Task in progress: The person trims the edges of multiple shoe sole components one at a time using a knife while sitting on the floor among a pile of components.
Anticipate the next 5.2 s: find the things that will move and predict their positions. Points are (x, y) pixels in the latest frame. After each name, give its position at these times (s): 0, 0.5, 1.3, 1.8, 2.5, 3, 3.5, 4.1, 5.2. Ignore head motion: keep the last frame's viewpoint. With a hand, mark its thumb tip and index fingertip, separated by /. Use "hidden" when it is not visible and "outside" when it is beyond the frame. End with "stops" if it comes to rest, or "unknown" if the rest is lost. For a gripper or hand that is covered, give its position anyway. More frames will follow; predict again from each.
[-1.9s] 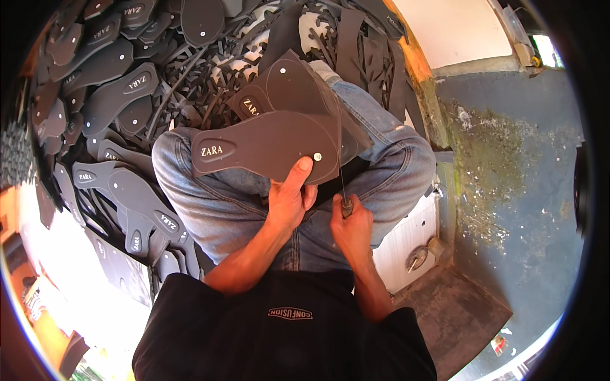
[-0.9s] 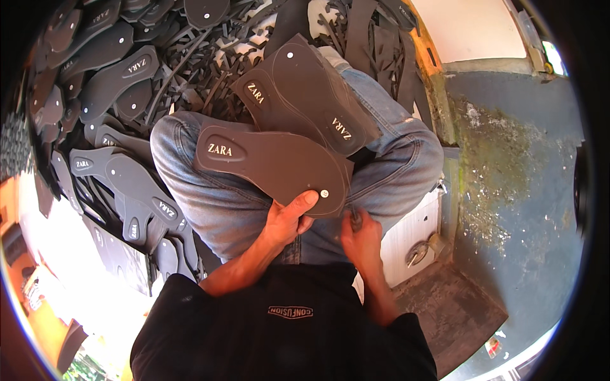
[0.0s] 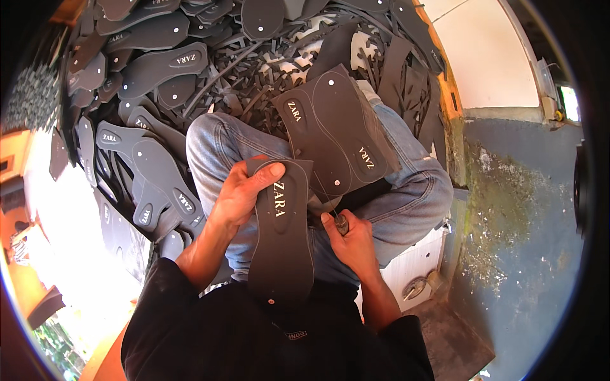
black ZARA sole: (282, 229) (300, 239) (303, 164) (289, 178) (162, 67) stops
steel knife with dark handle: (335, 218) (344, 183) (377, 219) (350, 209) (347, 192) (375, 185) (389, 159) (462, 228) (330, 134)
long pointed knife: hidden hidden hidden hidden hidden hidden hidden (212, 139) (236, 128)
black ZARA sole sheet: (335, 133) (335, 133) (335, 133) (335, 133) (335, 133) (337, 133) (330, 133) (373, 147) (317, 136)
left hand: (280, 165)/(286, 171) (319, 187)/(322, 189) (339, 182)/(342, 190) (323, 213)/(326, 210) (212, 48)/(210, 50) (196, 99)/(200, 98) (206, 202)/(205, 197) (213, 170)/(203, 157) (218, 170)/(230, 182)
right hand: (326, 216)/(338, 229) (331, 179)/(338, 190) (365, 223)/(371, 241) (344, 219)/(352, 226) (338, 202)/(347, 211) (365, 185)/(367, 186) (361, 172)/(363, 168) (420, 210)/(421, 202) (337, 155)/(336, 152)

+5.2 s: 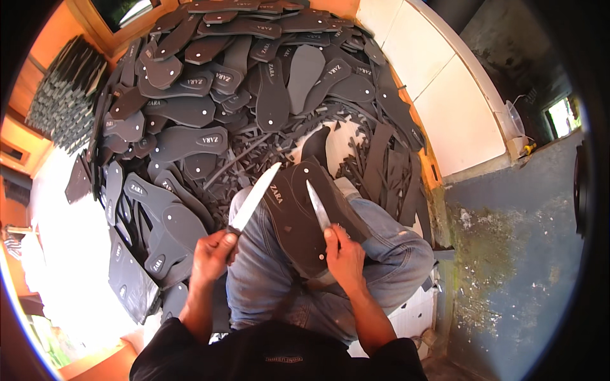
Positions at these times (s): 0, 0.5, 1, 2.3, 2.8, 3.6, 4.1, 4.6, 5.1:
steel knife with dark handle: (320, 213) (323, 217) (326, 217) (352, 207) (380, 201) (403, 212) (383, 218) (384, 225) (390, 229)
long pointed knife: (250, 205) (262, 208) (265, 212) (222, 200) hidden hidden hidden hidden hidden
black ZARA sole with grey underside: (304, 77) (304, 77) (304, 77) (304, 77) (304, 77) (328, 136) (336, 219) (338, 228) (342, 229)
left hand: (234, 234)/(241, 245) (243, 232)/(252, 239) (247, 234)/(255, 247) (213, 224)/(206, 223) (307, 109)/(297, 90) (313, 150)/(311, 134) (303, 212)/(308, 210) (308, 218)/(310, 220) (292, 239)/(292, 238)
right hand: (325, 230)/(325, 228) (330, 238)/(333, 236) (332, 237)/(336, 233) (358, 227)/(347, 228) (378, 219)/(370, 219) (377, 211)/(374, 208) (346, 225)/(343, 226) (351, 230)/(346, 232) (356, 234)/(353, 235)

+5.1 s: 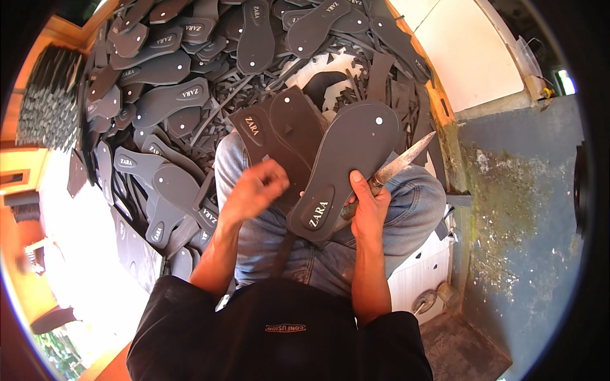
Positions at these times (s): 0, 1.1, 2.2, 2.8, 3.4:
steel knife with dark handle: (396, 166) (374, 169) (369, 172) (341, 223) (335, 230)
black ZARA sole with grey underside: (341, 169) (309, 32) stops
black ZARA sole sheet: (280, 133) (280, 133) (277, 146) (280, 154) (276, 152)
left hand: (283, 184)/(284, 183) (259, 182)/(252, 167) (271, 178)/(276, 174) (277, 186)/(280, 182) (276, 184)/(280, 182)
right hand: (356, 173)/(353, 174) (353, 180)/(351, 185) (344, 191)/(344, 194) (337, 242)/(339, 238) (335, 245)/(335, 243)

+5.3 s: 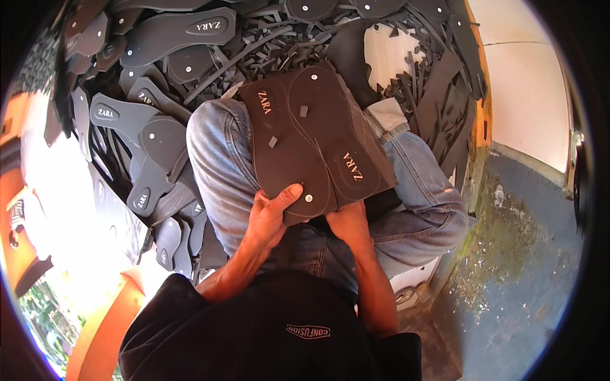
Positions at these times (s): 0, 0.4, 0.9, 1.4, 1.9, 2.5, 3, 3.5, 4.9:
steel knife with dark handle: hidden hidden hidden hidden hidden (390, 124) (345, 225) (351, 215) (385, 193)
black ZARA sole sheet: (315, 141) (315, 140) (320, 140) (323, 136) (325, 130) (338, 116) stops
black ZARA sole: hidden hidden hidden hidden hidden (254, 229) (296, 291) (314, 301) (324, 191)
left hand: (298, 185)/(301, 177) (296, 185)/(303, 183) (301, 183)/(309, 183) (315, 174)/(327, 174) (324, 173)/(336, 176) (181, 196)/(209, 183) (284, 197)/(293, 190) (323, 222)/(325, 213) (334, 211)/(336, 198)
right hand: (327, 202)/(328, 188) (321, 190)/(323, 171) (319, 174)/(328, 151) (314, 164)/(320, 143) (300, 144)/(303, 128) (344, 173)/(342, 163) (339, 232)/(349, 241) (340, 215)/(349, 219) (370, 195)/(370, 205)

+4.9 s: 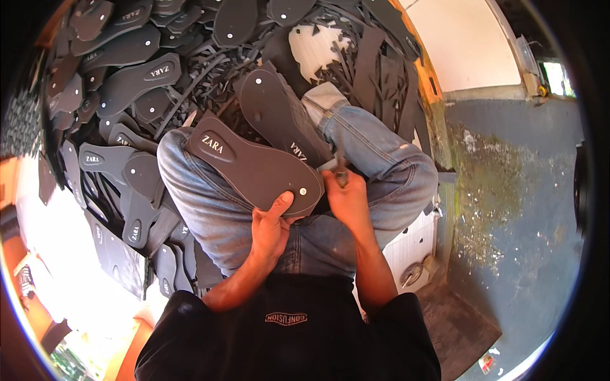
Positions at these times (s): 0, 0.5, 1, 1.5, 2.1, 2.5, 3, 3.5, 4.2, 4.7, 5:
steel knife with dark handle: (340, 170) (319, 204) (306, 202) (371, 124) (354, 220) (338, 201) (348, 178) (387, 193) (386, 248) (392, 229) (413, 201)
black ZARA sole sheet: (282, 114) (282, 114) (282, 114) (282, 114) (282, 114) (282, 114) (282, 114) (288, 121) (282, 233) (342, 177) (373, 142)
black ZARA sole: (257, 167) (248, 226) (262, 241) (281, 222) (275, 171) (261, 179) outside (194, 50) stops
left hand: (290, 194)/(291, 184) (229, 153)/(238, 160) (263, 176)/(269, 181) (262, 161)/(283, 166) (305, 186)/(314, 186) (294, 197)/(302, 196) (216, 26)/(218, 31) (255, 132)/(255, 109) (216, 241)/(232, 224) (282, 192)/(284, 169) (348, 169)/(340, 137)
right hand: (326, 174)/(330, 185) (306, 222)/(319, 231) (299, 208)/(310, 212) (330, 157)/(327, 172) (344, 222)/(353, 237) (335, 212)/(342, 219) (335, 194)/(340, 204) (367, 193)/(357, 188) (324, 276)/(326, 268) (359, 239)/(363, 228) (381, 212)/(382, 208)

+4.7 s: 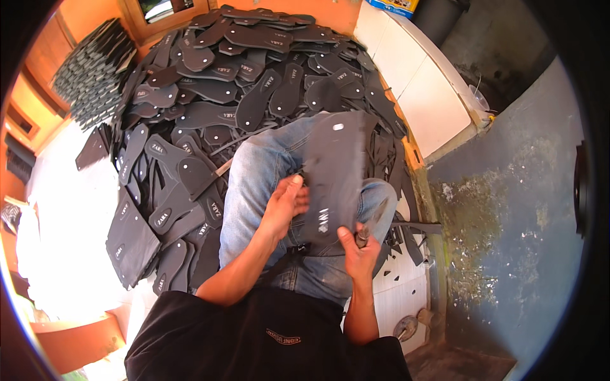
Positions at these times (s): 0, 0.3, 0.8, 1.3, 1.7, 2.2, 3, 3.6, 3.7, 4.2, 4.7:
steel knife with dark handle: (371, 223) (387, 208) (377, 195) (358, 274) (353, 279) (348, 268) hidden hidden hidden hidden hidden
black ZARA sole sheet: (335, 183) (359, 172) (308, 167) (307, 191) (302, 193) (298, 193) (298, 191) (299, 189) (299, 188) (299, 190) (294, 200)
left hand: (297, 179)/(300, 176) (339, 182)/(335, 163) (312, 179)/(311, 185) (309, 199)/(312, 204) (303, 202)/(307, 207) (304, 207)/(304, 211) (306, 207)/(307, 209) (308, 204)/(309, 206) (308, 204)/(309, 205) (309, 207)/(310, 208) (288, 235)/(297, 224)
right hand: (346, 228)/(349, 225) (362, 214)/(365, 216) (352, 210)/(349, 215) (349, 275)/(349, 271) (345, 281)/(345, 277) (341, 271)/(342, 270) (321, 248)/(323, 242) (301, 220)/(308, 204) (301, 219)/(307, 202) (300, 208)/(307, 194) (298, 224)/(300, 213)

